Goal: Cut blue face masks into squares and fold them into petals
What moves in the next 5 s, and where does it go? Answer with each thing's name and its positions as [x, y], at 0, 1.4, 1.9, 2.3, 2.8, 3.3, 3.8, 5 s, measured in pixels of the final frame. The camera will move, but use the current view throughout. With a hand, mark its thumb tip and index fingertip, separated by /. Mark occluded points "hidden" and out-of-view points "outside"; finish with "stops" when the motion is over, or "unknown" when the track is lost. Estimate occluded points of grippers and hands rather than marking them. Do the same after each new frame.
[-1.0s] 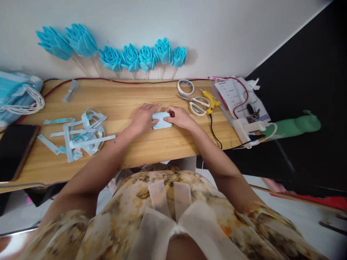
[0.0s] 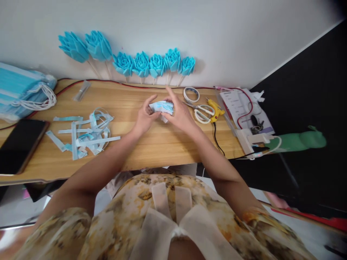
right hand: [163, 114]/[162, 89] [162, 118]/[162, 100] [165, 117]/[163, 102] [163, 118]/[161, 103] [164, 117]/[161, 109] [164, 118]/[162, 101] [173, 109]/[168, 96] [165, 115]/[166, 110]

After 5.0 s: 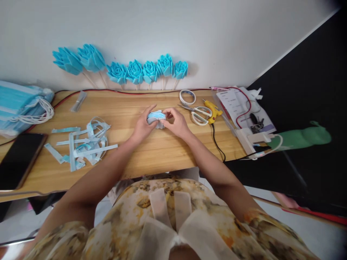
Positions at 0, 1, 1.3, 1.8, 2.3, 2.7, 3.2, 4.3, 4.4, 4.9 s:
left hand: [157, 121]/[156, 105] [147, 108]/[147, 114] [156, 114]/[156, 119] [161, 121]/[158, 112] [156, 119]/[156, 112] [158, 121]/[155, 109] [158, 122]/[155, 115] [156, 114]/[156, 115] [157, 113]/[156, 116] [158, 112]/[157, 118]
right hand: [161, 120]/[162, 115] [162, 124]/[161, 122] [161, 122]/[162, 121] [164, 116]/[165, 115] [161, 121]/[159, 109] [161, 121]/[159, 114] [162, 122]/[159, 114] [161, 119]/[161, 117] [160, 120]/[160, 115] [163, 113]/[162, 118]

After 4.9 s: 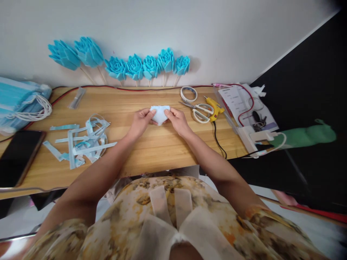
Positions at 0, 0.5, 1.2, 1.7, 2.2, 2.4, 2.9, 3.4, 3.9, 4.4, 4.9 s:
stack of blue mask squares: [159, 114] [161, 115] [159, 115] [159, 121] [159, 126] stops
white-handled scissors: [198, 110] [198, 110] [198, 110] [198, 110] [212, 104] [243, 98] [206, 124] [199, 122] stops
thin white tape roll: [202, 113] [202, 113] [202, 113] [202, 113] [202, 113] [202, 113] [188, 111] [165, 113] [158, 112] [158, 114] [157, 120]
left hand: [159, 109]/[158, 115] [159, 110]/[158, 115] [158, 116]/[156, 116] [158, 118]/[158, 108] [180, 128]/[184, 120] unknown
right hand: [164, 110]/[162, 115] [163, 110]/[163, 114] [162, 117]/[162, 113] [194, 107]/[191, 101] [212, 109]/[212, 95] [236, 104]/[238, 90] [206, 129]/[205, 121] [171, 110]/[164, 105] [164, 100]/[155, 94] [169, 107]/[167, 115] [160, 118]/[155, 118]

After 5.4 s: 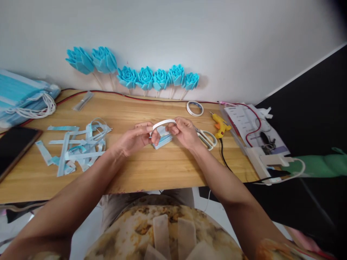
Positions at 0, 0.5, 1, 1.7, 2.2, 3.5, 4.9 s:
thin white tape roll: [164, 127] [165, 128] [163, 132] [163, 134] [163, 134] [155, 119] [152, 121]
left hand: [155, 128]/[153, 138] [157, 129]/[158, 133] [158, 132]/[159, 135] [161, 131]/[156, 141] [160, 134]/[158, 138] [160, 127]/[162, 127] [155, 124]/[155, 127]
right hand: [177, 119]/[176, 131] [174, 121]/[171, 133] [172, 125]/[169, 134] [171, 127]/[168, 135] [171, 126]/[170, 135] [166, 123]/[164, 118] [163, 128]/[161, 130]

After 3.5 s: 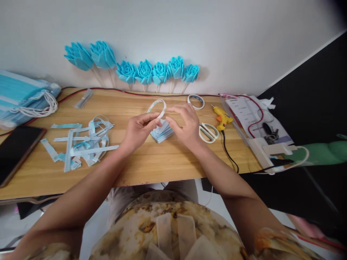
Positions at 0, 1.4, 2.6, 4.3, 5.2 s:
white-handled scissors: [205, 131] [205, 131] [195, 137] [182, 138] [183, 142]
thin white tape roll: [157, 110] [153, 112] [155, 111] [165, 116] [158, 112]
left hand: [162, 120]/[163, 120] [157, 118]/[157, 120] [146, 103]/[151, 119] [159, 123]/[161, 129] [153, 114]/[158, 119]
right hand: [168, 116]/[165, 111] [164, 121]/[163, 123] [204, 141]/[180, 132] [186, 135]/[164, 140] [186, 144]/[168, 143]

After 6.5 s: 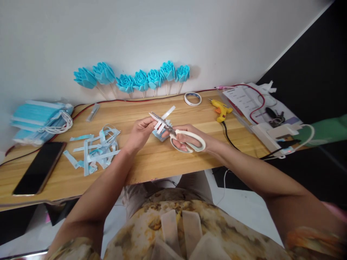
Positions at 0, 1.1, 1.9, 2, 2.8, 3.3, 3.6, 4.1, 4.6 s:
white-handled scissors: [178, 134] [182, 137] [183, 134] [183, 134] [182, 142] [184, 140] [184, 138] stops
left hand: [159, 122]/[160, 128] [158, 121]/[161, 130] [158, 122]/[161, 132] [157, 122]/[162, 130] [157, 117]/[156, 127] [157, 120]/[158, 133] [159, 126]/[160, 136] [153, 118]/[159, 128] [160, 122]/[161, 129]
right hand: [175, 138]/[164, 140] [184, 137]/[171, 145] [185, 129]/[171, 141] [187, 129]/[172, 141] [185, 146]/[169, 146] [189, 139]/[173, 147] [186, 135]/[171, 145] stops

